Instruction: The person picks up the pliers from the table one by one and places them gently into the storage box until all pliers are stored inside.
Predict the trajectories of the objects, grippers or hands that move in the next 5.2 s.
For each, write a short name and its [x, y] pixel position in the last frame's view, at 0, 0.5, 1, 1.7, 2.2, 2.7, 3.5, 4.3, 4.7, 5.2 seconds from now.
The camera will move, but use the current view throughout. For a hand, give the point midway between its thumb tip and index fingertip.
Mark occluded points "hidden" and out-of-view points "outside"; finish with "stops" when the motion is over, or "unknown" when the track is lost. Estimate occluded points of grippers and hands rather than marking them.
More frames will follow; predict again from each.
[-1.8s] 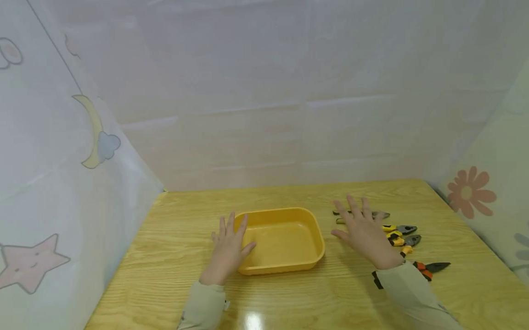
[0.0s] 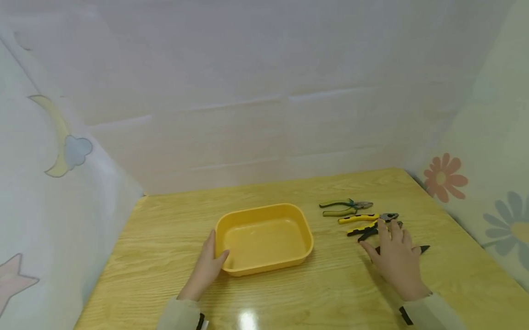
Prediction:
red and black needle-nose pliers: [422, 249] [422, 249] [402, 250] [402, 251] [402, 250] [403, 250] [418, 248] [414, 234] [406, 229] [395, 227]
right hand: [377, 232] [388, 244] [389, 249] [387, 251] [387, 253] [386, 251] [405, 260] [408, 247] [402, 244] [390, 240]

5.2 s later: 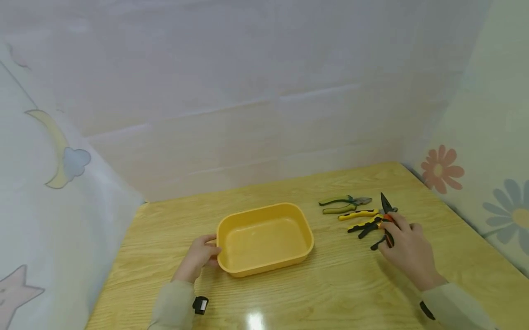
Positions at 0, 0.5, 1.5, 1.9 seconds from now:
red and black needle-nose pliers: [388, 220] [375, 216] [357, 213] hidden
right hand: [390, 235] [378, 233] [361, 225] unknown

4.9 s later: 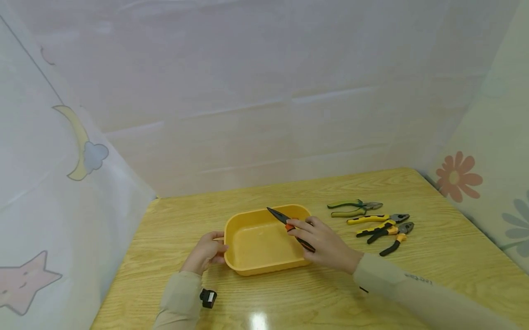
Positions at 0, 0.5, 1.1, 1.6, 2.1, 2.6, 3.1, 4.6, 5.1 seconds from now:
red and black needle-nose pliers: [291, 227] [283, 232] [278, 234] [275, 237] [273, 243] [271, 250] stops
right hand: [301, 241] [295, 244] [291, 246] [287, 249] [284, 254] [280, 260] [287, 251] [331, 232] [340, 231]

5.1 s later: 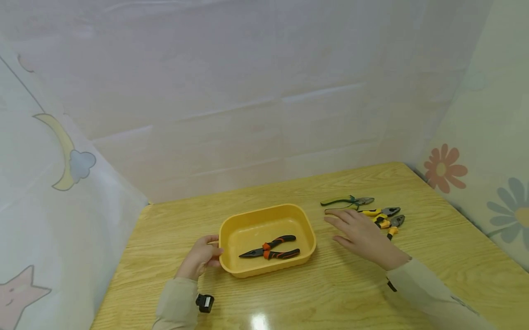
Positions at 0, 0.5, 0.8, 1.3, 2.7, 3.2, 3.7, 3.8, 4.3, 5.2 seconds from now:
orange and black combination pliers: [388, 228] [388, 228] [388, 228] [388, 228] [383, 228] [384, 226] [386, 225] [387, 226] [389, 226] [400, 225]
right hand: [334, 228] [346, 229] [352, 231] [362, 231] [370, 237] [372, 237] [371, 239] [370, 238] [378, 241] [385, 238]

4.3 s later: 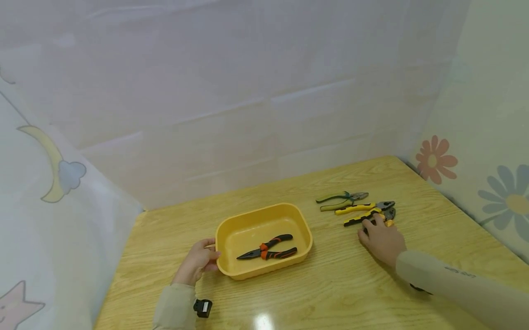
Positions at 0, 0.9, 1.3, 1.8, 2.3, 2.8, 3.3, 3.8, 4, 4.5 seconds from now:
orange and black combination pliers: [384, 220] [394, 219] [394, 213] [368, 207] [344, 204] [332, 204] [316, 206] [303, 211] [297, 214] [286, 221]
right hand: [374, 236] [381, 232] [384, 227] [365, 224] [347, 217] [335, 217] [320, 220] [308, 224] [303, 227] [294, 233]

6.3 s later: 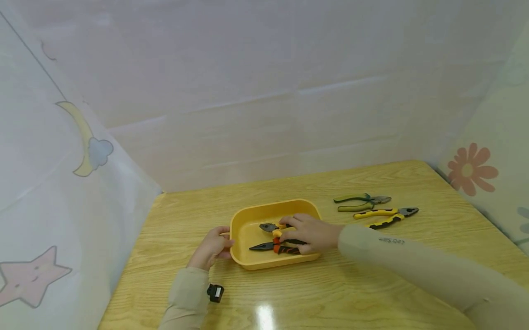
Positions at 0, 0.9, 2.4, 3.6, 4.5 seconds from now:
right hand: [293, 243] [288, 240] [300, 229] [321, 223] [346, 219]

